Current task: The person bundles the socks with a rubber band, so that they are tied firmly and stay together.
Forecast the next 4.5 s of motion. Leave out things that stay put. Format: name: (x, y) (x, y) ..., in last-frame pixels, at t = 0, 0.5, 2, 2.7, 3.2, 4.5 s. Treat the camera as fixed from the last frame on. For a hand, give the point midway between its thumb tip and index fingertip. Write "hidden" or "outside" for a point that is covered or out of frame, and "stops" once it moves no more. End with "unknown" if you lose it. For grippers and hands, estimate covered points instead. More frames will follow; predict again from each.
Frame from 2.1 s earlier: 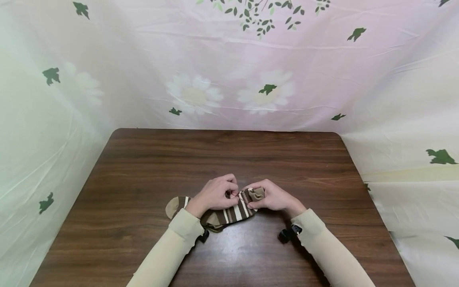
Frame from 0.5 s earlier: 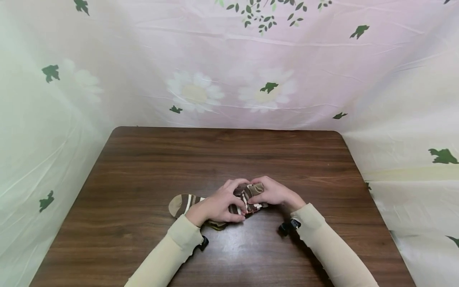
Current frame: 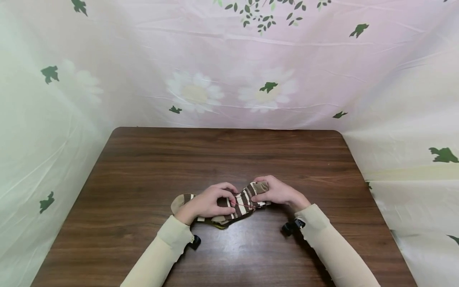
thin rubber band: (242, 205) (248, 199) (248, 201) (250, 202) (246, 201) (251, 189)
left hand: (237, 211) (248, 201) (249, 202) (251, 202) (249, 198) (247, 190)
right hand: (255, 198) (256, 195) (253, 206) (258, 209) (249, 209) (249, 191)

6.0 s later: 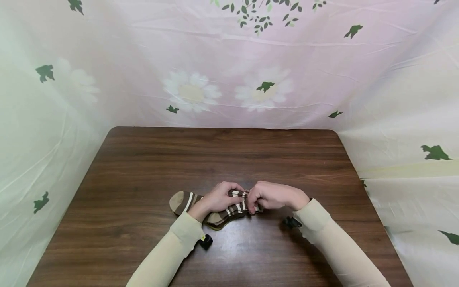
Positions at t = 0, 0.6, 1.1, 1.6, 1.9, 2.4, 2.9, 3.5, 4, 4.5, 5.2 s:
thin rubber band: (247, 202) (248, 204) (247, 206) (251, 191) (250, 187) (247, 190) (246, 185) stops
left hand: (248, 198) (248, 200) (247, 199) (242, 190) (240, 188) (247, 195) (245, 191) (243, 188) (243, 185) (245, 187) (247, 189)
right hand: (259, 208) (258, 213) (253, 220) (249, 192) (249, 185) (246, 192) (257, 183) (255, 184) (253, 186) (253, 177) (251, 181)

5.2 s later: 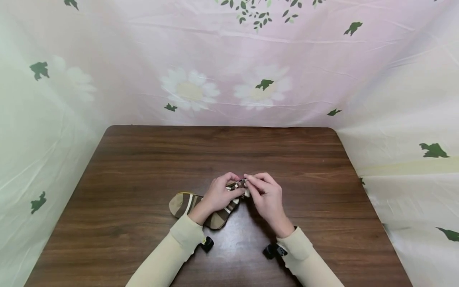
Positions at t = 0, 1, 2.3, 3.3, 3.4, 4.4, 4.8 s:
thin rubber band: (244, 183) (238, 196) (239, 203) (247, 192) (248, 190) (246, 185) (247, 186)
left hand: (246, 187) (243, 198) (241, 198) (233, 184) (234, 184) (249, 194) (250, 194)
right hand: (250, 179) (241, 204) (238, 227) (251, 181) (252, 179) (247, 183) (251, 180)

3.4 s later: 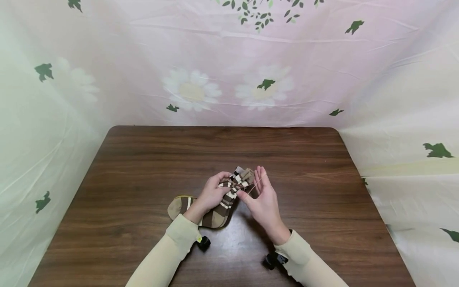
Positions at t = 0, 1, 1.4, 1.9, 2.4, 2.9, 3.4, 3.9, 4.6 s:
stack of brown striped socks: (222, 210) (224, 217) (224, 219) (222, 221) (222, 225) (219, 212) (220, 209) (222, 210) (223, 213)
thin rubber band: (250, 190) (248, 185) (249, 186) (249, 186) (249, 197) (240, 193) (243, 191) (239, 184) (242, 188)
left hand: (236, 184) (251, 195) (252, 194) (251, 206) (256, 212) (241, 181) (236, 173) (239, 179) (242, 178)
right hand: (254, 179) (249, 183) (252, 181) (243, 187) (244, 196) (246, 197) (250, 198) (247, 201) (253, 190)

